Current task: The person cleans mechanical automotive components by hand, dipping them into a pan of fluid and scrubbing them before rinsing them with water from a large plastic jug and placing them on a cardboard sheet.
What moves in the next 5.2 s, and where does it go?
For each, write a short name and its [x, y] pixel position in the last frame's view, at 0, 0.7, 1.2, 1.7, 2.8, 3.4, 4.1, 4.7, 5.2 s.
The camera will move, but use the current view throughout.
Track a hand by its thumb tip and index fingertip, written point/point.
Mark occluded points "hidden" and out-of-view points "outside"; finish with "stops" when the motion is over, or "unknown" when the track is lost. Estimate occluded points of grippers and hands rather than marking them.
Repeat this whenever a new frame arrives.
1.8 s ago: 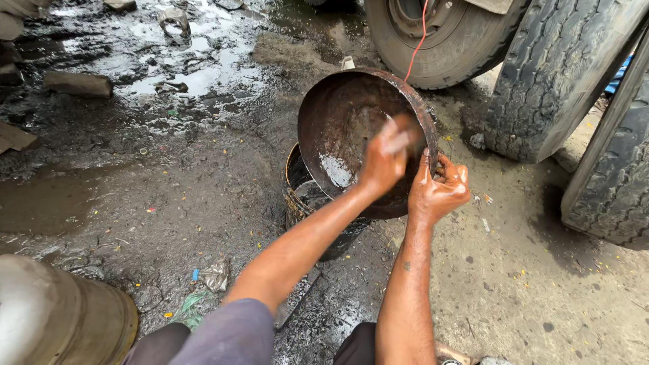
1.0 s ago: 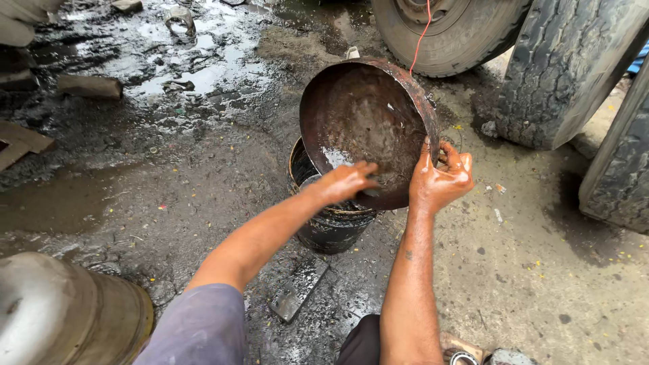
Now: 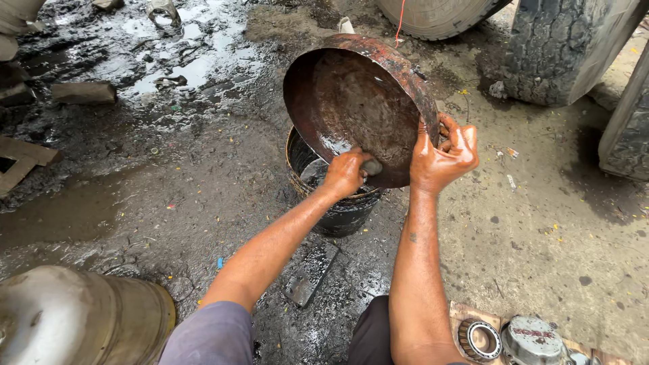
round dark metal pan: [360, 112] [375, 109] [290, 154] [201, 202] [221, 343] stops
small dark scrubbing pad: [370, 166] [351, 170] [268, 135] [113, 195] [293, 111] [311, 118] [301, 119] [300, 117] hidden
left hand: [362, 172]/[369, 157] [333, 176]/[355, 173] [248, 125]/[272, 128] [76, 180]/[89, 181] [304, 98]/[305, 119] [332, 125]/[319, 122] [316, 109]/[313, 129] [312, 109]/[310, 124] [333, 120]/[333, 100]
right hand: [423, 116]/[440, 117] [451, 111]/[456, 120] unknown

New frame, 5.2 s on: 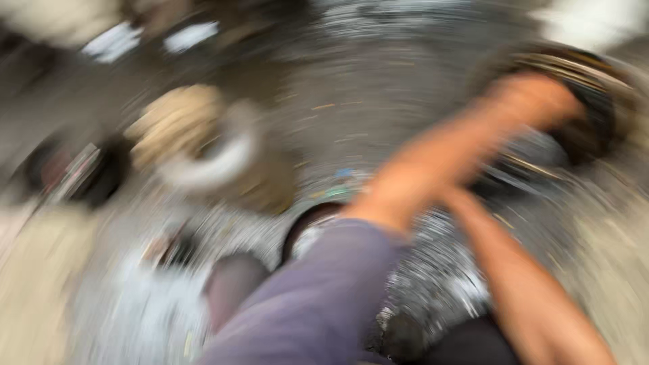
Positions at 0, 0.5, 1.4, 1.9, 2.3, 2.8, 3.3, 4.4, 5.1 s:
small dark scrubbing pad: hidden hidden [331, 243] [325, 266] stops
large grimy plastic jug: [225, 162] [225, 162] [225, 162] [225, 162] [225, 162] [225, 162] [225, 162] [225, 162] [250, 196]
crumpled tan rag: [177, 124] [177, 124] [177, 124] [177, 124] [177, 124] [193, 126] [84, 95] hidden hidden
left hand: [557, 78]/[572, 49] [395, 120]/[389, 100] [315, 258]/[331, 244] [324, 262]/[324, 257] [289, 165]/[292, 152] [213, 126]/[197, 99] [68, 106]/[53, 98] [149, 38]/[153, 37] [253, 177]/[243, 157]
right hand: [374, 154]/[372, 142] [376, 184]/[375, 176] [380, 289]/[397, 291] [382, 282]/[405, 294] [339, 282]/[349, 263] [352, 290]/[364, 263] [348, 245]/[358, 231] [356, 201]/[360, 201] [252, 184]/[259, 161]

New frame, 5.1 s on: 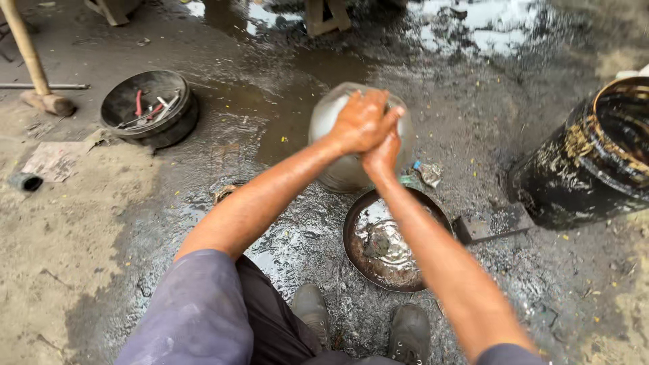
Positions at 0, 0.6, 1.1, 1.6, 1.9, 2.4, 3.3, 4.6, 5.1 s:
large grimy plastic jug: [357, 140] [342, 164] [345, 168] [340, 169] [314, 157] [284, 159] [276, 141] [271, 143] [272, 144]
left hand: [397, 107]/[385, 92] [305, 102]/[299, 119] [286, 120]/[288, 142] [297, 106]/[300, 121] [286, 95]/[275, 105] [270, 94]/[240, 99] [276, 77]/[243, 85] [270, 76]/[237, 76] [269, 76]/[237, 77]
right hand: [374, 124]/[377, 110] [360, 150]/[374, 140] [373, 142]/[394, 130] [411, 164]/[418, 163] [405, 173]/[406, 176] [378, 188]/[372, 186] [373, 193]/[365, 191] [367, 193]/[357, 194] [367, 193]/[355, 193]

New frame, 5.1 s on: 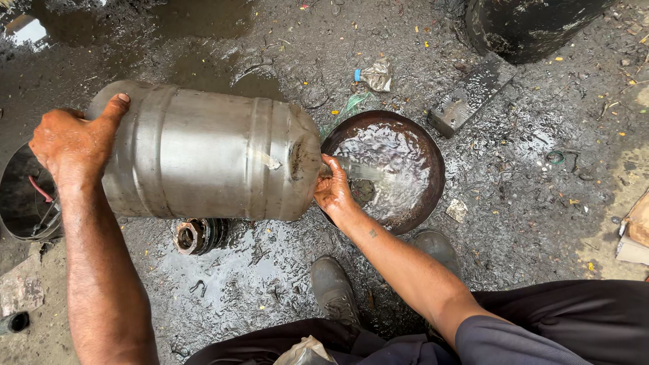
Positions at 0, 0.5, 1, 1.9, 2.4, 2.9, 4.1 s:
large grimy plastic jug: [207, 154] [204, 153] [203, 153] [198, 153] [198, 153] [196, 153] [225, 136]
left hand: [121, 108]/[89, 134] [114, 111]/[84, 133] [120, 101]/[79, 127] [112, 104]/[66, 117] [111, 107]/[65, 117] [109, 107]/[70, 125] [158, 68]/[84, 88]

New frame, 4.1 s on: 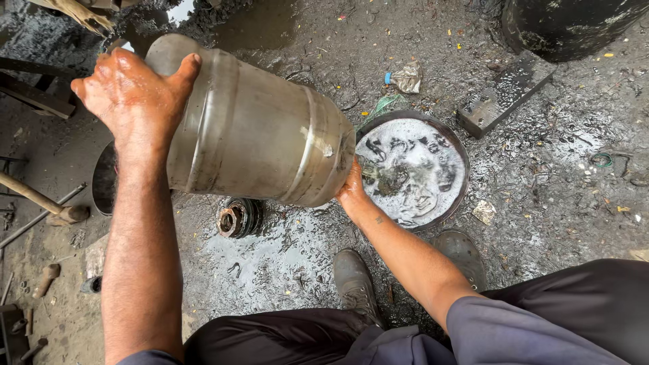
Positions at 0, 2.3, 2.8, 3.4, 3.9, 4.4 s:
large grimy plastic jug: [248, 127] [281, 105] [277, 104] [318, 85] [356, 86] [356, 69]
left hand: [193, 64]/[141, 79] [386, 44]/outside [370, 46]/[271, 3] [441, 22]/outside outside outside

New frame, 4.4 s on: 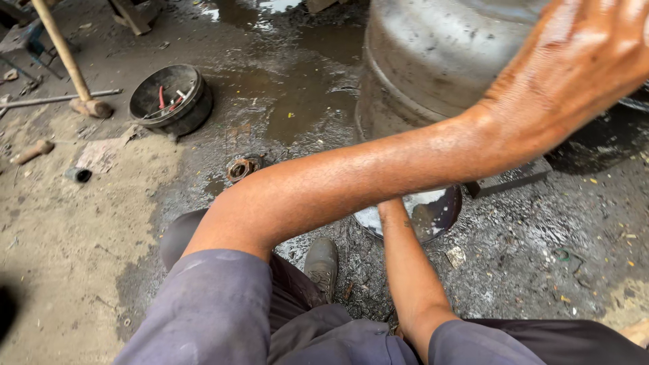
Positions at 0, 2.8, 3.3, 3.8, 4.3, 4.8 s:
large grimy plastic jug: [446, 71] [411, 59] [395, 64] [369, 68] [390, 54] [335, 74]
left hand: [609, 34]/[609, 25] [595, 33]/[568, 2] [494, 9]/outside unknown

